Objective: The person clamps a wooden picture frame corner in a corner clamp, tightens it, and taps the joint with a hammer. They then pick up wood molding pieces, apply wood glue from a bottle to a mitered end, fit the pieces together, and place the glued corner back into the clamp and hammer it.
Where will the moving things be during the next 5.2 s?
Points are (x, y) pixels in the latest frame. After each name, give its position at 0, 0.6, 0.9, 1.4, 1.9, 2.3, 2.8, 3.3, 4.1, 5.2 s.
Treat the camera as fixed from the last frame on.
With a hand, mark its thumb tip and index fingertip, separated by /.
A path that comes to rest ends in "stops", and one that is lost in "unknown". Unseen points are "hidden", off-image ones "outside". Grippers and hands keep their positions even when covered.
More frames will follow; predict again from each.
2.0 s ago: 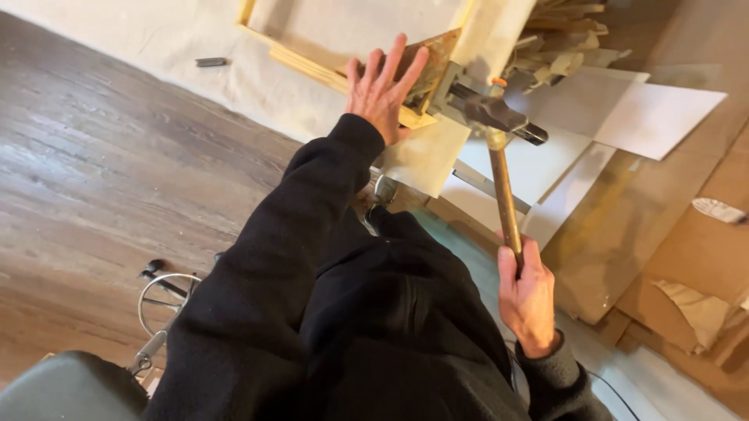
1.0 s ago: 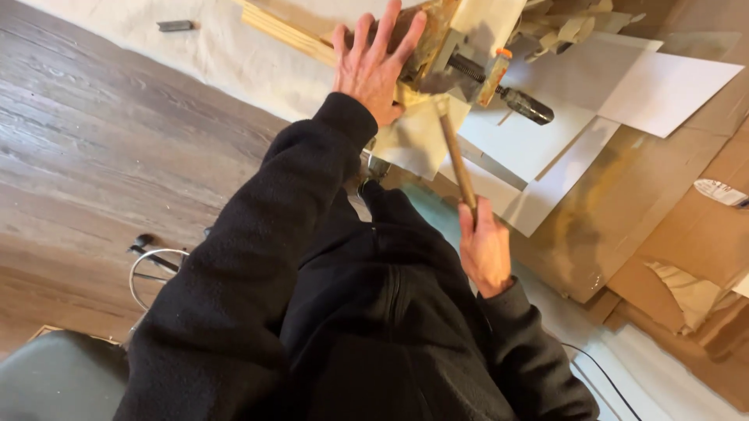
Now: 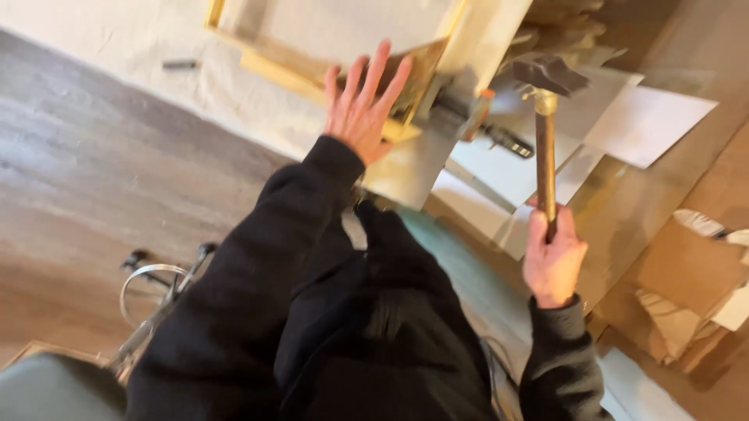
hammer with wooden handle: (545, 140) outside outside stops
rectangular wooden picture frame: (334, 35) (334, 35) (334, 35) (334, 35) (334, 35) (334, 35) (334, 35) (334, 35) (334, 35) outside
paint-stained triangular plate: (415, 70) (415, 70) (415, 70) (415, 70) (415, 70) (415, 70) (415, 70) (415, 70) (406, 73) outside
black clamp screw handle: (510, 143) (510, 143) (529, 136) (533, 126) (544, 129) (549, 127) (540, 125) (547, 122) (539, 114) outside
black clamp screw handle: hidden (361, 173) (360, 166) (372, 175) (378, 167) (364, 194) (368, 178) outside stops
left hand: (389, 147)/(402, 61) (366, 209)/(344, 195) (366, 200)/(348, 206) (362, 215)/(344, 234) (370, 218)/(347, 206) (328, 214)/(352, 226) (358, 223)/(338, 214) (344, 194)/(335, 179) (411, 103)/(394, 17) outside
right hand: (540, 213)/(538, 204) outside (520, 116)/(516, 150) (513, 122)/(532, 129) (564, 118)/(546, 156) (548, 140)/(550, 123) (557, 112)/(538, 139) (549, 132)/(572, 98) (558, 114)/(567, 99) outside

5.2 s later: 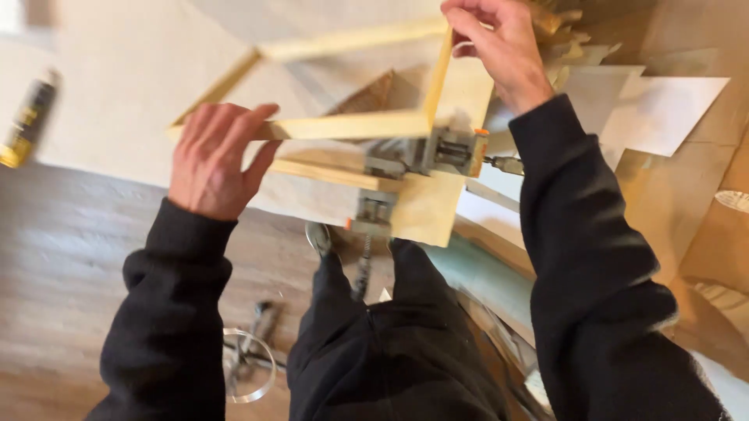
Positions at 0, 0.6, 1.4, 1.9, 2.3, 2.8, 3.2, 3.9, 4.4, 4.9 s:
rectangular wooden picture frame: (322, 84) (13, 112) outside outside outside outside outside outside outside hidden
yellow and black utility knife: (29, 120) (29, 120) (29, 120) (29, 120) (29, 120) (29, 120) (29, 120) (29, 120) (29, 120) (168, 170)
left hand: (281, 147)/(269, 114) outside outside outside outside unknown
right hand: (452, 19)/(445, 14) (78, 25)/outside outside outside outside outside (408, 156)/(397, 174) (310, 139)/(316, 139) (337, 180)/(328, 194) (365, 300)/(369, 306)

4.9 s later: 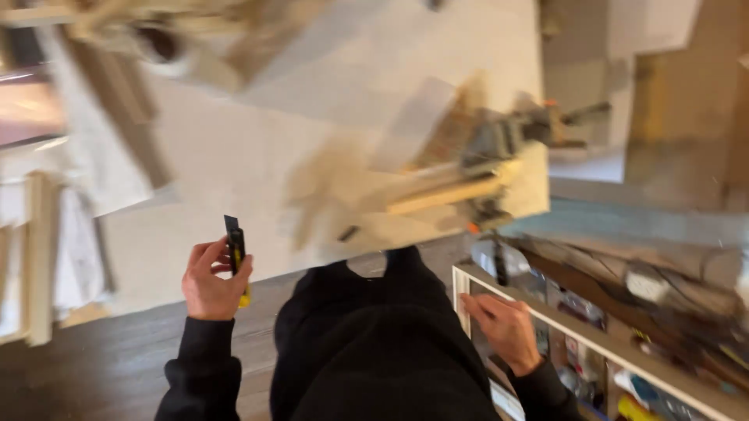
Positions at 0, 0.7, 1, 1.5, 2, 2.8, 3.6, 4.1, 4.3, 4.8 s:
yellow and black utility knife: (238, 260) (629, 250) (650, 159) (629, 142) (616, 151) (627, 159) (618, 166) (675, 173) (667, 195) (498, 260)
left hand: (251, 257)/(236, 235) (583, 242)/(563, 197) (529, 173)/(544, 144) (520, 166)/(541, 138) (525, 165)/(542, 138) (521, 168)/(542, 140) (520, 167)/(536, 144) (536, 184)/(548, 152) (568, 228)/(560, 202) (363, 318)/(375, 319)
right hand: (471, 302)/(478, 307) (577, 230)/(579, 207) (576, 156)/(585, 137) (574, 153)/(576, 136) (571, 155)/(571, 139) (569, 157)/(572, 144) (570, 159)/(570, 147) (600, 180)/(597, 176) (595, 202)/(589, 194) (463, 240)/(454, 240)

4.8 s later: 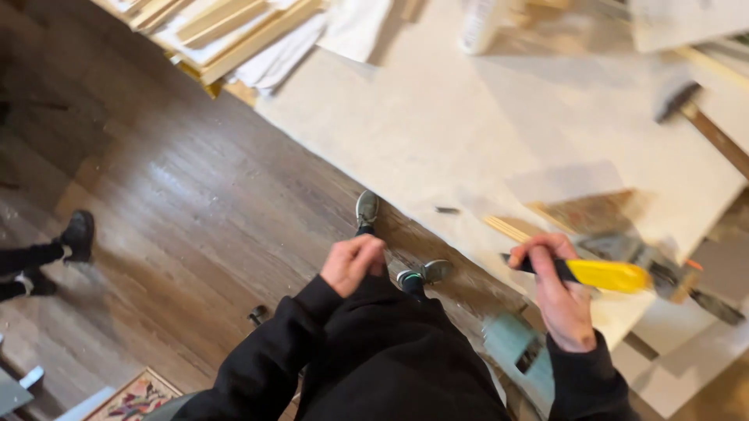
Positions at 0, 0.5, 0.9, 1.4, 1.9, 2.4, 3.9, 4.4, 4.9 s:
yellow and black utility knife: (579, 271) (362, 102) (346, 74) (390, 71) stops
long wood molding strip: (260, 41) (260, 41) (305, 35) (333, 35) (437, 160) (454, 155) (447, 115) (558, 181) (586, 196)
short wood molding strip: hidden (242, 15) (289, 28) (307, 35) (424, 157) (433, 164) (586, 229) (601, 182) (620, 196)
pair of wood molding strips: hidden (263, 10) (305, 22) (328, 36) (452, 163) (470, 170) (678, 97) stops
left hand: (378, 246)/(383, 260) (264, 92)/(248, 72) (281, 67)/(279, 26) (299, 80)/(292, 50) (415, 186)/(414, 157) (424, 179)/(422, 157) (412, 122)/(422, 117) (526, 194)/(541, 192) (539, 215)/(568, 213)
right hand: (533, 254)/(522, 250) (378, 128)/(363, 109) (359, 128)/(346, 107) (455, 259)/(460, 244) (458, 232)/(455, 214) (451, 251)/(453, 244) (592, 219)/(589, 203) (607, 159)/(603, 152) (624, 175)/(626, 161)

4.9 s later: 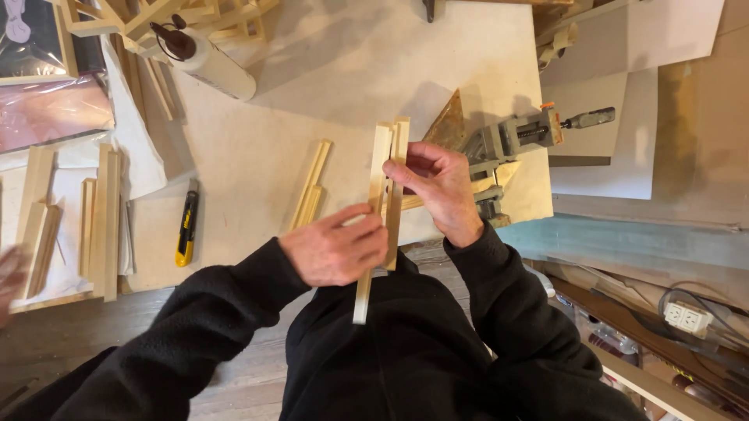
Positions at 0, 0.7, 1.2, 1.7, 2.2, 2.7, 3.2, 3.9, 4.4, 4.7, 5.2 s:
white glue bottle with brown nozzle: (213, 64) (213, 64) (213, 64) (213, 64) (213, 64) (213, 64) (213, 64) (213, 64) (213, 64) (213, 64) (301, 86)
long wood molding strip: (372, 222) (341, 207) (328, 214) (319, 230) (322, 235) (323, 236) (323, 239) (277, 271) (214, 294) (168, 361) (165, 350)
short wood molding strip: (396, 196) (384, 171) (370, 184) (365, 201) (367, 206) (367, 207) (367, 212) (320, 259) (249, 282) (201, 335) (196, 324)
left hand: (364, 258)/(378, 239) (371, 210)/(362, 159) (367, 208)/(359, 169) (359, 225)/(350, 189) (358, 236)/(351, 198) (360, 238)/(352, 202) (358, 239)/(351, 205) (319, 278)/(314, 234) (280, 272)/(255, 251) (226, 321)/(194, 300) (220, 302)/(186, 285)
right hand: (390, 170)/(388, 152) (396, 153)/(397, 143) (385, 165)/(389, 148) (376, 185)/(380, 160) (377, 197)/(381, 175) (376, 203)/(379, 174) (373, 209)/(375, 175) (358, 262)/(335, 210) (302, 246)/(271, 201) (257, 90)/(215, 119) (323, 61)/(311, 63)

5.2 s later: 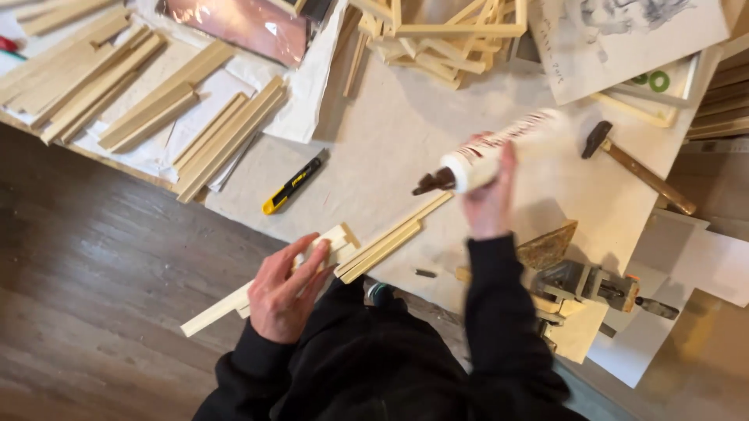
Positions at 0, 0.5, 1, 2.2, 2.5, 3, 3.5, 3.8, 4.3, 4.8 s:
white glue bottle with brown nozzle: (497, 152) (550, 185) (657, 251) (605, 211) (605, 209) (589, 179) (392, 142) (386, 84) (342, 101) (342, 101)
long wood molding strip: (267, 281) (295, 271) (308, 273) (317, 264) (319, 262) (310, 264) (222, 288) (204, 290) (220, 282) (355, 349)
short wood molding strip: (304, 275) (333, 273) (347, 280) (356, 275) (358, 274) (349, 276) (259, 285) (242, 287) (255, 284) (385, 366)
left hand: (327, 266)/(324, 239) (361, 264)/(367, 238) (380, 277)/(387, 250) (390, 280)/(403, 249) (391, 283)/(404, 250) (382, 284)/(396, 252) (291, 285)/(290, 253) (272, 283)/(269, 252) (289, 287)/(284, 254) (400, 377)/(423, 346)
right hand: (512, 142)/(490, 133) (583, 223)/(598, 194) (633, 253)/(643, 204) (612, 226)/(599, 183) (608, 225)/(598, 182) (586, 186)/(589, 147) (417, 169)/(405, 131) (374, 115)/(374, 108) (344, 217)/(354, 220) (491, 374)/(472, 342)

